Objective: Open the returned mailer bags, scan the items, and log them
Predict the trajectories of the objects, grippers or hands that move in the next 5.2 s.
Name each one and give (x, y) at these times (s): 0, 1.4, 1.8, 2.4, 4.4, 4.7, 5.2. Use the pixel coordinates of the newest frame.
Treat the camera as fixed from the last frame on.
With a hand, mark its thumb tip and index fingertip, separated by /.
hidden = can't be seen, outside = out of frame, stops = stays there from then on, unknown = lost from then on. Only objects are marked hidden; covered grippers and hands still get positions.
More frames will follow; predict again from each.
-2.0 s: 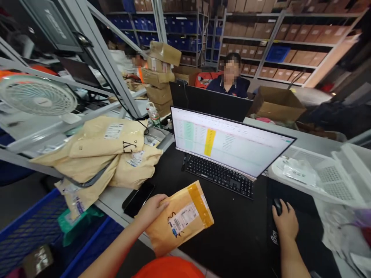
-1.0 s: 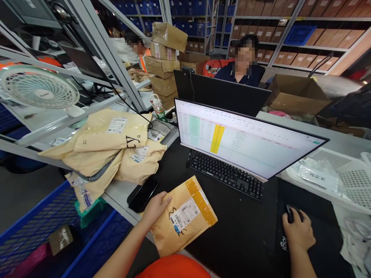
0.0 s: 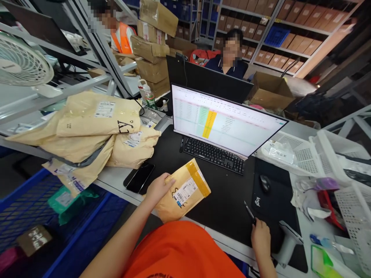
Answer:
orange padded mailer: (183, 192) (107, 251) (112, 245) (159, 221) (157, 202) (162, 201) (162, 201)
cream beauty zip pouch: hidden hidden hidden hidden (208, 203) (202, 188) (195, 186)
slim black utility knife: (250, 212) (222, 178) (228, 196) (232, 202) stops
left hand: (173, 179)/(172, 180) (157, 220)/(159, 225) (174, 203)/(174, 196) (168, 184)/(166, 189) (199, 190)/(204, 191) (193, 190)/(191, 178) (188, 189)/(184, 179)
right hand: (255, 224)/(254, 221) (230, 183)/(225, 176) (223, 194)/(225, 186) (175, 214)/(176, 214) (217, 211)/(212, 212) (229, 203)/(226, 210) (281, 241)/(302, 257)

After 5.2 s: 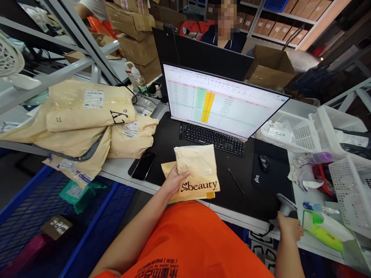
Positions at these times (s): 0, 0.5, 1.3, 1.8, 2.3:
cream beauty zip pouch: (197, 169) (197, 171) (158, 165) (150, 170) (159, 171)
left hand: (191, 173)/(186, 164) (186, 173)/(185, 163) (176, 170)/(179, 168) (165, 160)/(176, 167) (171, 159)/(176, 166)
right hand: (277, 209)/(295, 220) (273, 211)/(282, 219) (271, 214)/(280, 216) unknown

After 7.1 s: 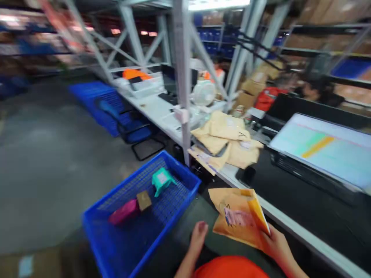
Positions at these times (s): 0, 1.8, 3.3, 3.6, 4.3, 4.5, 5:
large cream mailer bag with black lettering: (228, 127) hidden (259, 128) (251, 125) (261, 171) (273, 183) (318, 216)

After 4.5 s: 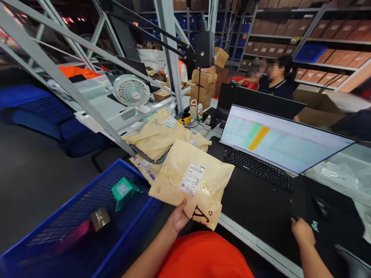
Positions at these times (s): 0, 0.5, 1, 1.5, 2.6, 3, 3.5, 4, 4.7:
large cream mailer bag with black lettering: (192, 182) (235, 200) (242, 207) (243, 207) (245, 204) (252, 207) (250, 209) (253, 205) (264, 204)
slim black utility knife: (293, 213) (311, 207) (309, 201) (312, 208) stops
gray handheld barcode scanner: (351, 261) (351, 261) (351, 261) (351, 261) (325, 235) (314, 223) (324, 236) outside outside
left hand: (188, 199)/(192, 196) (232, 210)/(234, 210) (225, 217)/(220, 218) (222, 190)/(215, 187) (236, 178)/(229, 180) (240, 181)/(234, 184) (235, 185)/(230, 188) (237, 187)/(228, 190) (257, 193)/(256, 198)
right hand: (294, 218)/(294, 222) (314, 217)/(313, 220) (315, 208)/(312, 207) (278, 184)/(275, 177) unknown

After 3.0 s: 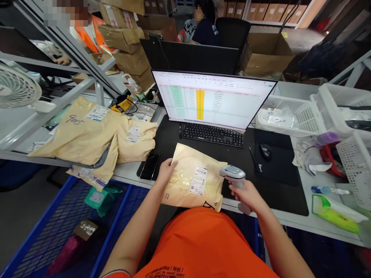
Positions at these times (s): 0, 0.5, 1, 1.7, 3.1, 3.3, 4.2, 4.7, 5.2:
large cream mailer bag with black lettering: (196, 179) (195, 181) (194, 178) (184, 182) (171, 178) (173, 177) (178, 184) (186, 183) (187, 180)
slim black utility knife: (253, 158) (253, 158) (253, 158) (254, 157) (245, 172) (242, 169) (193, 164) (205, 146) (239, 161)
gray handheld barcode scanner: (235, 179) (247, 184) (288, 184) (294, 190) stops
left hand: (178, 161)/(178, 164) (176, 166)/(174, 170) (174, 168)/(167, 174) (173, 174)/(173, 179) (154, 166)/(154, 168) (159, 167)/(156, 171) (166, 177)/(166, 181) (175, 185)/(176, 191) (177, 165)/(177, 168)
right hand: (230, 186)/(231, 185) (242, 186)/(244, 187) (276, 179)/(290, 178) (254, 162)/(256, 160) (244, 174)/(245, 172) (243, 173)/(242, 169) (205, 165)/(196, 160) (218, 144)/(208, 138) (243, 164)/(242, 160)

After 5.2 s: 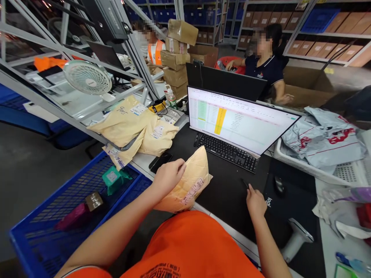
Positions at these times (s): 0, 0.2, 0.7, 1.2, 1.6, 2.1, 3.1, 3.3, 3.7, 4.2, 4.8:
large cream mailer bag with black lettering: (188, 184) (189, 185) (179, 197) (183, 196) (184, 191) (186, 192) (183, 192) (177, 187) (184, 187) (188, 193) (196, 209)
slim black utility knife: (245, 185) (247, 186) (254, 191) stops
left hand: (184, 166)/(183, 170) (184, 165)/(182, 172) (192, 177)/(183, 182) (200, 179)/(195, 170) (198, 171)/(195, 171) (201, 173)/(196, 172) (187, 173)/(191, 175) (182, 167)/(185, 169) (183, 165)/(186, 167) (199, 173)/(207, 164) (204, 202)/(199, 201)
right hand: (249, 190)/(249, 185) (247, 190)/(248, 183) (191, 180)/(189, 175) (197, 180)/(197, 184) (203, 173)/(204, 165) (199, 175)/(197, 174) (190, 194)/(192, 193) (184, 186)/(190, 187) (204, 199)/(210, 201) (192, 195)/(197, 197) (209, 211)/(213, 213)

